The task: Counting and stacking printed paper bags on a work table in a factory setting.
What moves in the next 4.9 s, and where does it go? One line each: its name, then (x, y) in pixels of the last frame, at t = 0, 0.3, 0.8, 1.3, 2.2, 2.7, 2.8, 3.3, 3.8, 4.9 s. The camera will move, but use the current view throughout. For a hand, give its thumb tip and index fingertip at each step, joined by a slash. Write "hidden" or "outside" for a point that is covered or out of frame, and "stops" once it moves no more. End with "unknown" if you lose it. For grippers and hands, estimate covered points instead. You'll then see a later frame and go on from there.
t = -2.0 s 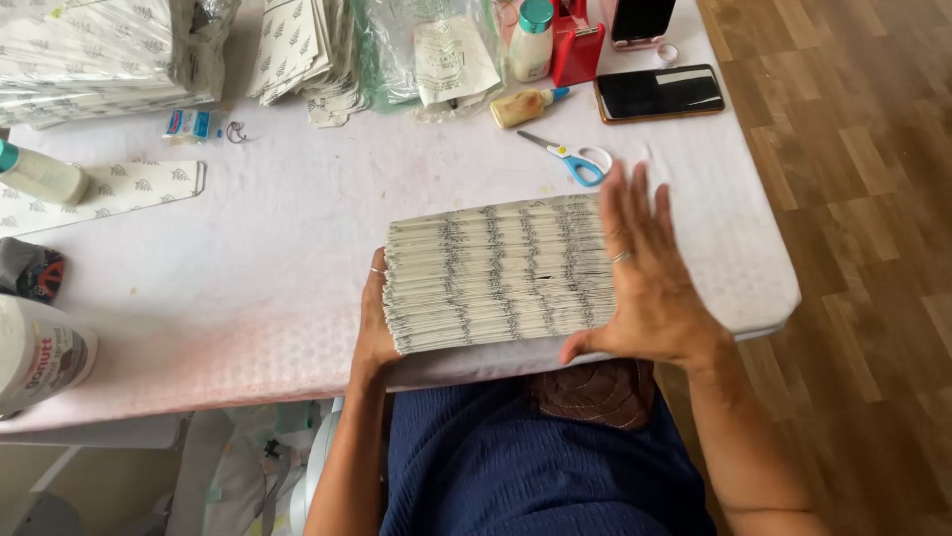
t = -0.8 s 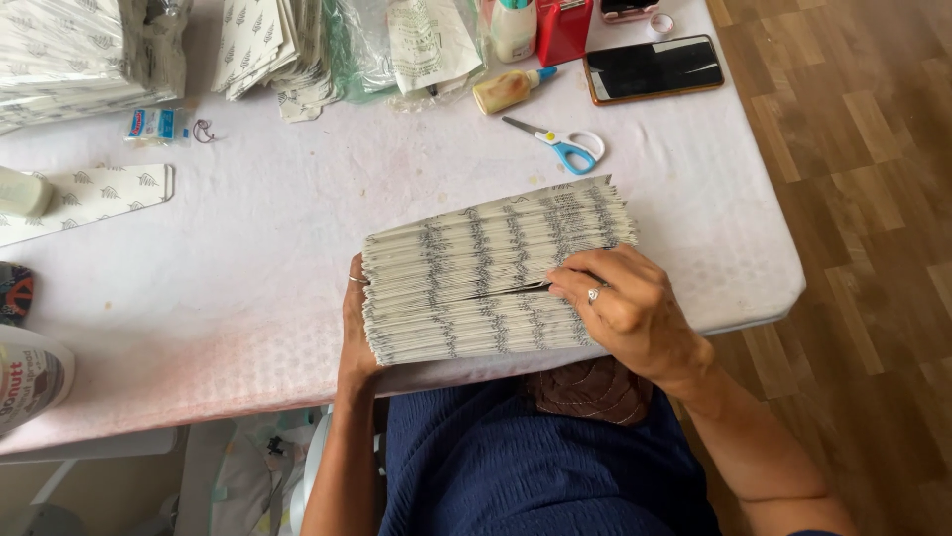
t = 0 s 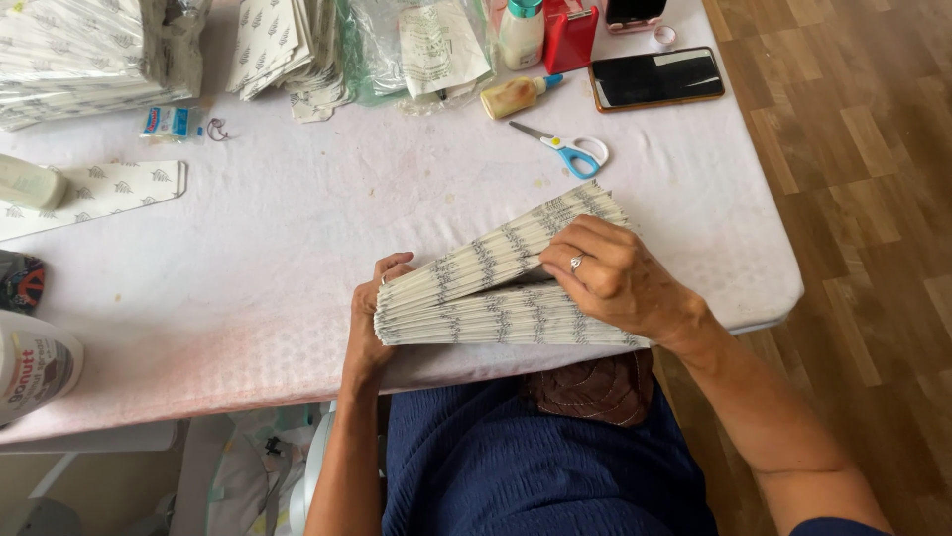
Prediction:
stack of printed paper bags: (506, 283) (508, 286) (503, 289) (495, 286) (498, 275) (552, 225) (565, 156) (562, 192) (570, 189) (573, 208)
left hand: (438, 311)/(427, 299) (437, 309)/(427, 295) (431, 307)/(420, 278) (432, 350)/(390, 229) (490, 300)/(516, 234) (524, 256)/(515, 214) (526, 219)/(484, 191) (546, 280)/(503, 173) (552, 291)/(488, 151) (568, 300)/(500, 169)
right hand: (546, 258)/(546, 266) (602, 237)/(573, 221) (563, 369)/(537, 233) (576, 291)/(552, 239) (585, 306)/(581, 234) (653, 259)/(700, 86) (712, 264)/(815, 10) (506, 299)/(581, 148) (594, 372)/(697, 116) (587, 417)/(559, 123)

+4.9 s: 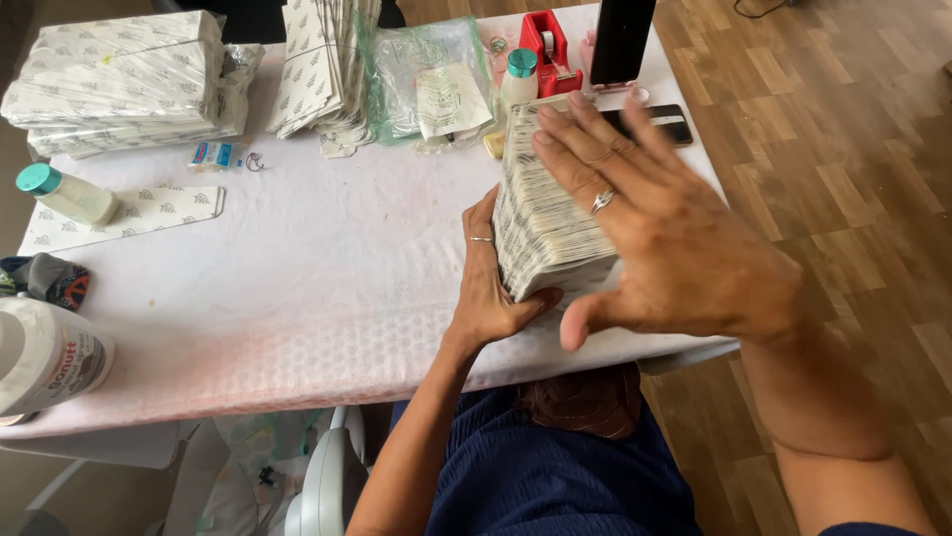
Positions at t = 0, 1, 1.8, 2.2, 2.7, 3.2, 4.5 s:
left hand: (554, 295)/(498, 186) (555, 292)/(490, 173) (559, 295)/(486, 168) (558, 300)/(489, 173) (557, 301)/(488, 173) (558, 297)/(482, 171) (542, 274)/(487, 174)
right hand: (561, 355)/(538, 136) (573, 112)/(590, 122) (627, 228)/(536, 149) (622, 165)/(578, 33) (624, 166)/(559, 46) (653, 310)/(614, 149) (523, 292)/(533, 228)

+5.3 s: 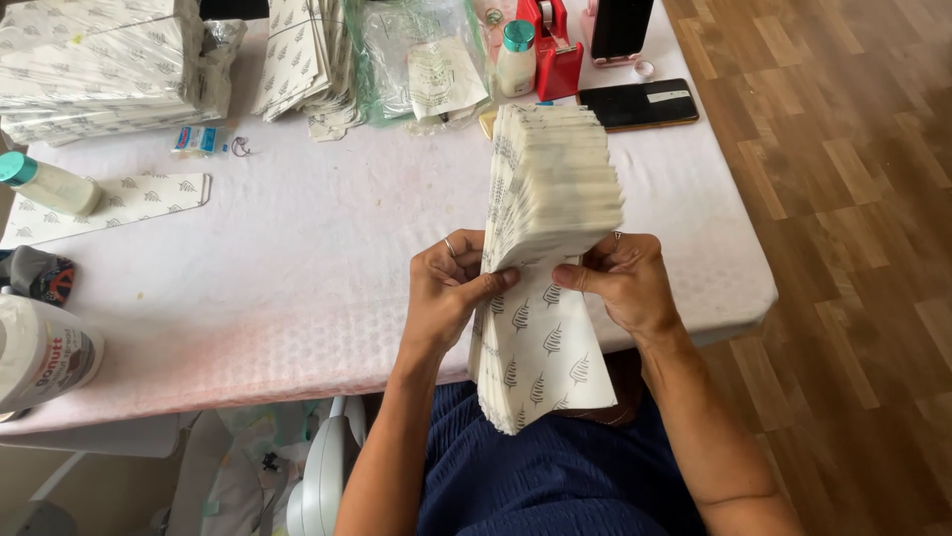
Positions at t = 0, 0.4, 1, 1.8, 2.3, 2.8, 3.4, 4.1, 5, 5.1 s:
stack of printed paper bags: (544, 253) (513, 235) (552, 236) (540, 231) (523, 228) (526, 219) (524, 193) (526, 176) (532, 196) (534, 183)
left hand: (525, 279)/(511, 248) (501, 275)/(488, 271) (563, 300)/(526, 236) (545, 286)/(522, 232) (513, 270)/(493, 221) (465, 255)/(470, 202) (514, 262)/(496, 197) (527, 258)/(454, 158) (530, 269)/(448, 157) (527, 267)/(439, 150)
right hand: (546, 276)/(572, 279) (555, 248)/(582, 239) (548, 278)/(553, 257) (539, 269)/(538, 239) (549, 251)/(546, 242) (564, 216)/(572, 148) (537, 261)/(566, 177) (515, 307)/(556, 154) (515, 292)/(537, 126) (524, 278)/(550, 145)

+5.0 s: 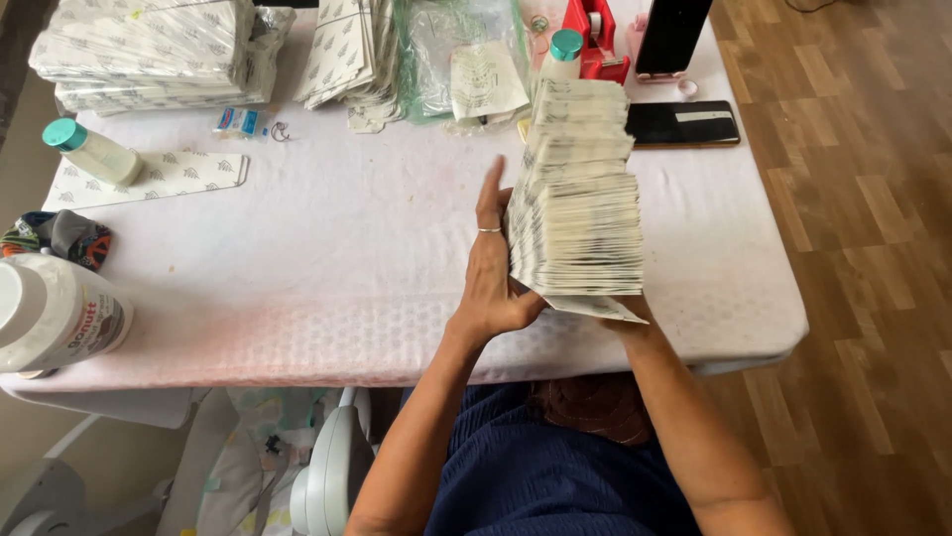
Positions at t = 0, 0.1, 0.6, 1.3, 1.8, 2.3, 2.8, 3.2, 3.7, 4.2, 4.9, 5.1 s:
stack of printed paper bags: (577, 205) (579, 193) (583, 182) (539, 276) (578, 266) (560, 256) (552, 257) (567, 263) (565, 268) (564, 263) (527, 202) (527, 204)
left hand: (565, 279)/(493, 159) (563, 276)/(486, 152) (562, 260)/(508, 165) (474, 213)/(380, 190) (530, 253)/(540, 208) (513, 261)/(507, 211) (512, 258)/(493, 214) (514, 270)/(470, 190) (510, 278)/(449, 184) (506, 270)/(387, 193) (502, 283)/(468, 210) (504, 289)/(457, 195)
right hand: (553, 301)/(593, 136) (561, 287)/(600, 156) (563, 250)/(582, 220) (557, 292)/(544, 255) (571, 262)/(555, 245) (547, 275)/(549, 215) (551, 279)/(553, 220) (585, 271)/(567, 219) (585, 282)/(577, 233) (583, 279)/(568, 238) (483, 279)/(508, 217) (486, 276)/(509, 222)

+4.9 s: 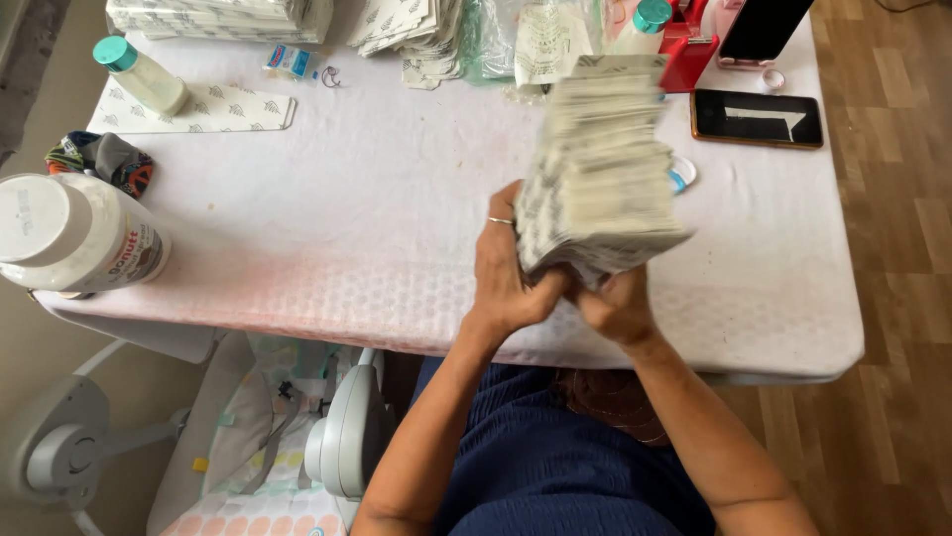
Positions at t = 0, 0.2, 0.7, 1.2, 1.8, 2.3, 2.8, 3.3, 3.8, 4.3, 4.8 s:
stack of printed paper bags: (598, 186) (599, 188) (609, 175) (538, 199) (525, 190) stops
pile of large plastic-wrapped paper bag packs: (217, 15) (217, 15) (217, 15) (217, 15) (217, 15) outside outside outside (290, 172) (280, 160) (280, 160)
left hand: (556, 269)/(531, 188) (558, 275)/(524, 169) (570, 235)/(537, 193) (526, 216)/(494, 206) outside/(169, 30) outside outside outside (249, 167)/(235, 196) (268, 207)/(147, 218) (239, 188)/(121, 176)
right hand: (534, 261)/(571, 200) (537, 259)/(571, 205) (567, 240)/(594, 203) (531, 207)/(532, 176) outside outside outside (273, 7)/outside (340, 29)/(371, 52) (289, 26)/outside outside

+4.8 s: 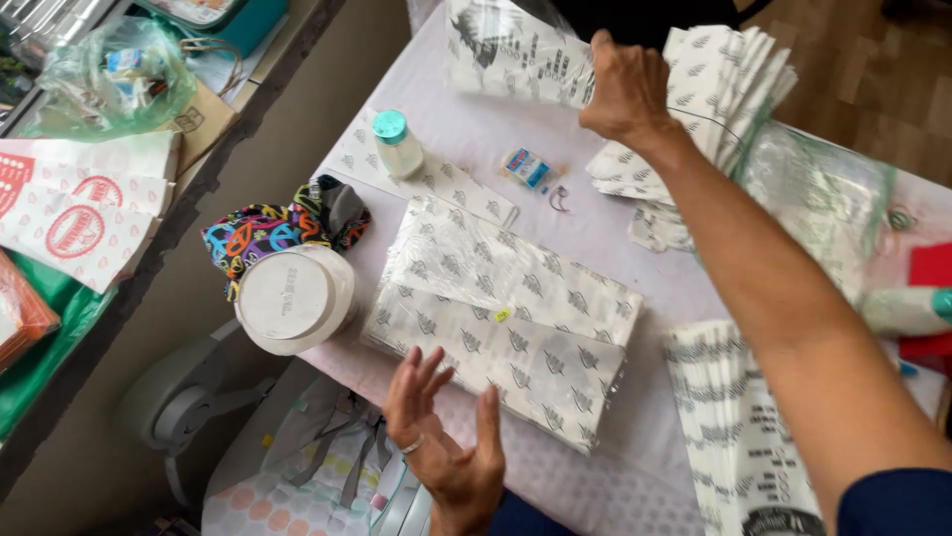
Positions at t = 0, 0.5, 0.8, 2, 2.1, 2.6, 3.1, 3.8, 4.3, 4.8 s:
stack of printed paper bags: (736, 439) (736, 439) (736, 439) (870, 462) outside outside stops
narrow bundle of printed paper bags: (528, 57) outside outside outside outside outside outside outside outside outside
clear plastic sleeve: (528, 45) outside outside outside outside outside outside outside (545, 455) (679, 455)
left hand: (493, 388)/(409, 370) outside/(800, 448) outside outside outside outside/(761, 534) outside outside (483, 516)/(479, 473) (630, 491)/(664, 410)
right hand: (613, 103)/(603, 66) (906, 479)/(932, 513) outside outside/(894, 495) outside outside outside outside outside outside

